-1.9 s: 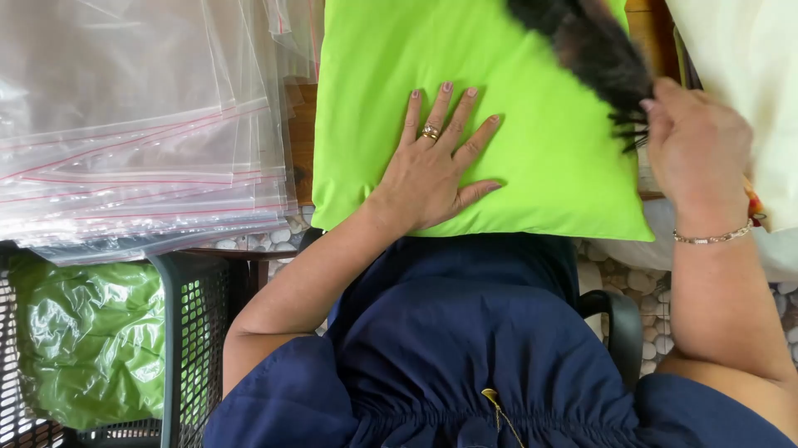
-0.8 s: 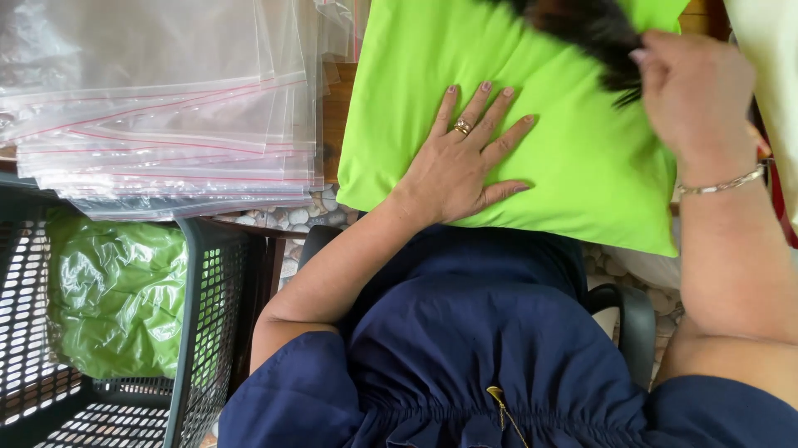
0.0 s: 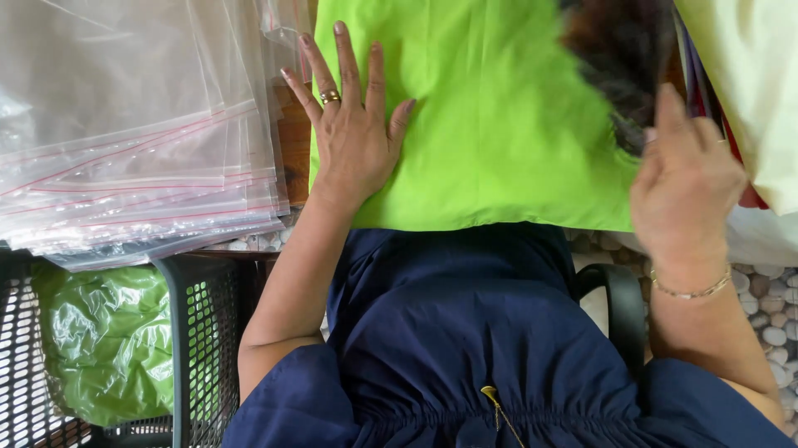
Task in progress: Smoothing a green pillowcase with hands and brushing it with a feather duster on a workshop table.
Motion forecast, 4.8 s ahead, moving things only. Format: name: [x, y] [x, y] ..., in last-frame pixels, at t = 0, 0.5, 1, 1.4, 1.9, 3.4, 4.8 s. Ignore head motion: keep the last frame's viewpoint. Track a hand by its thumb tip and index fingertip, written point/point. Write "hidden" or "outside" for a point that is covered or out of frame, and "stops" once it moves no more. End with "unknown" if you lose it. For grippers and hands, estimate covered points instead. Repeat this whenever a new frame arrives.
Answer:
lime green pillowcase: [474, 87] [474, 87] [474, 87] [474, 87] [474, 87] [547, 96] [451, 79]
feather duster with orange handle: [633, 87] [669, 74] [667, 78] [604, 96] [665, 44] [693, 87] [664, 66]
left hand: [415, 100]/[376, 41] [444, 129]/[412, 62] [441, 129]/[408, 63] [440, 130]/[408, 66] [411, 73]/[364, 31] [463, 29]/[468, 8] [433, 114]/[404, 51]
right hand: [669, 133]/[664, 85] [692, 126]/[699, 90] [696, 111]/[701, 80] [653, 146]/[642, 111] [652, 100]/[681, 77] [605, 75]/[558, 45] [680, 146]/[689, 108]

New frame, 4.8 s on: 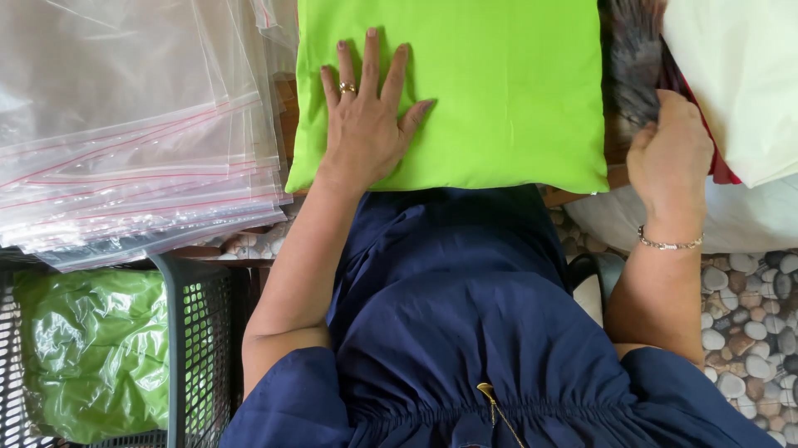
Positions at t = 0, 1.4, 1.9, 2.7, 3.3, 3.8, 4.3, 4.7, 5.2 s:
lime green pillowcase: [449, 62] [455, 59] [455, 59] [455, 59] [455, 59] [455, 59] [455, 59] [455, 59] [452, 40]
feather duster with orange handle: [637, 60] outside [537, 61] [475, 138] [501, 137] [595, 57] [629, 26] [592, 40] [637, 33]
left hand: [430, 100]/[402, 43] [428, 116]/[398, 55] [398, 133]/[331, 50] [406, 116]/[346, 44] [408, 113]/[355, 46] [410, 112]/[355, 46] [411, 110]/[358, 44] [423, 116]/[377, 48] [425, 181]/[403, 78]
right hand: [656, 131]/[662, 96] [658, 56]/[658, 16] [572, 124]/[567, 91] [560, 201]/[542, 174] [592, 200]/[578, 167] [632, 130]/[628, 88] [654, 78]/[656, 47] [626, 102]/[627, 54] [580, 138]/[613, 70]

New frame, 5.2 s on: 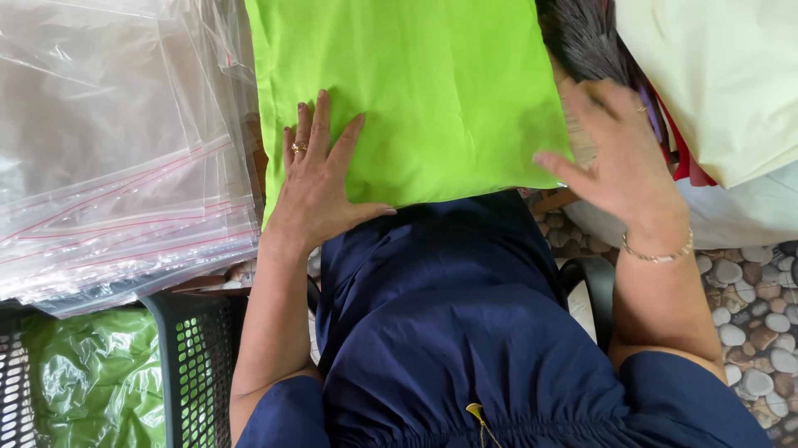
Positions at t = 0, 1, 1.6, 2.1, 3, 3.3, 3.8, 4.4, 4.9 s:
lime green pillowcase: [401, 75] [403, 63] [400, 54] stops
left hand: [394, 209]/[361, 113] [407, 83]/[382, 31] outside outside outside outside outside outside [400, 6]/outside
right hand: [541, 155]/[566, 86] [440, 136]/[441, 74] outside outside outside outside [392, 7]/outside outside [398, 7]/outside

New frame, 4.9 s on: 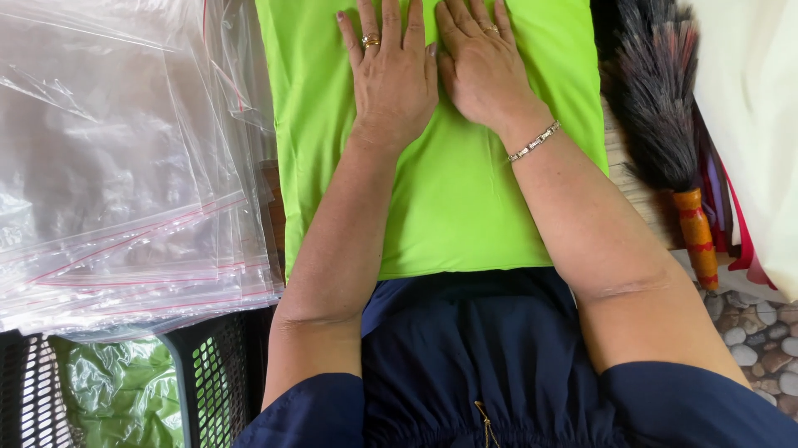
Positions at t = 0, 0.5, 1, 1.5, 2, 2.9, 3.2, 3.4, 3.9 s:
left hand: [435, 44]/outside [418, 43]/outside [419, 40]/outside [420, 38]/outside [422, 38]/outside stops
right hand: [434, 47]/[438, 2] [502, 16]/outside [463, 97]/[481, 37] [453, 91]/[468, 34] [530, 24]/outside [458, 86]/[474, 33] [483, 61]/[506, 9] [506, 49]/[538, 8] [489, 58]/[505, 17]

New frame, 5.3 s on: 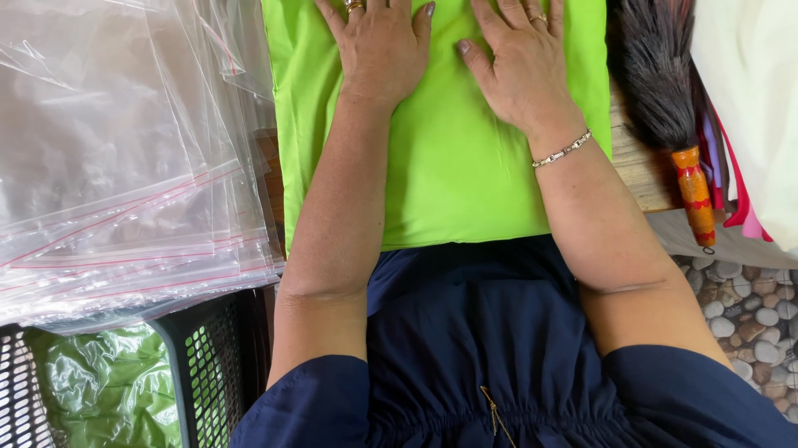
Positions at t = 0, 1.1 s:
left hand: [427, 5]/outside [513, 111]/[481, 42]
right hand: [461, 42]/outside [480, 32]/outside

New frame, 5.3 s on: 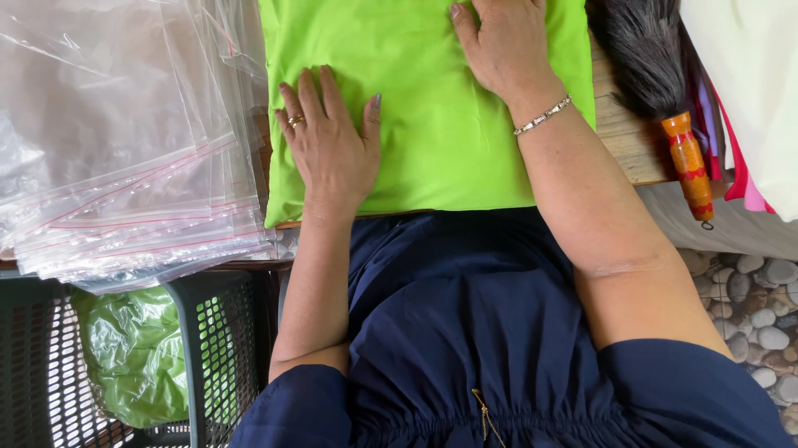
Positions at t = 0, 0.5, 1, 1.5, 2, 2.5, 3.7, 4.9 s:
left hand: [374, 98]/[319, 66] [418, 81]/[400, 34] [412, 44]/outside [416, 35]/outside unknown
right hand: [455, 8]/[469, 11] [460, 5]/[468, 12] [457, 4]/[464, 1] [455, 9]/[469, 10] [456, 7]/[472, 12] [457, 10]/outside [437, 21]/outside outside

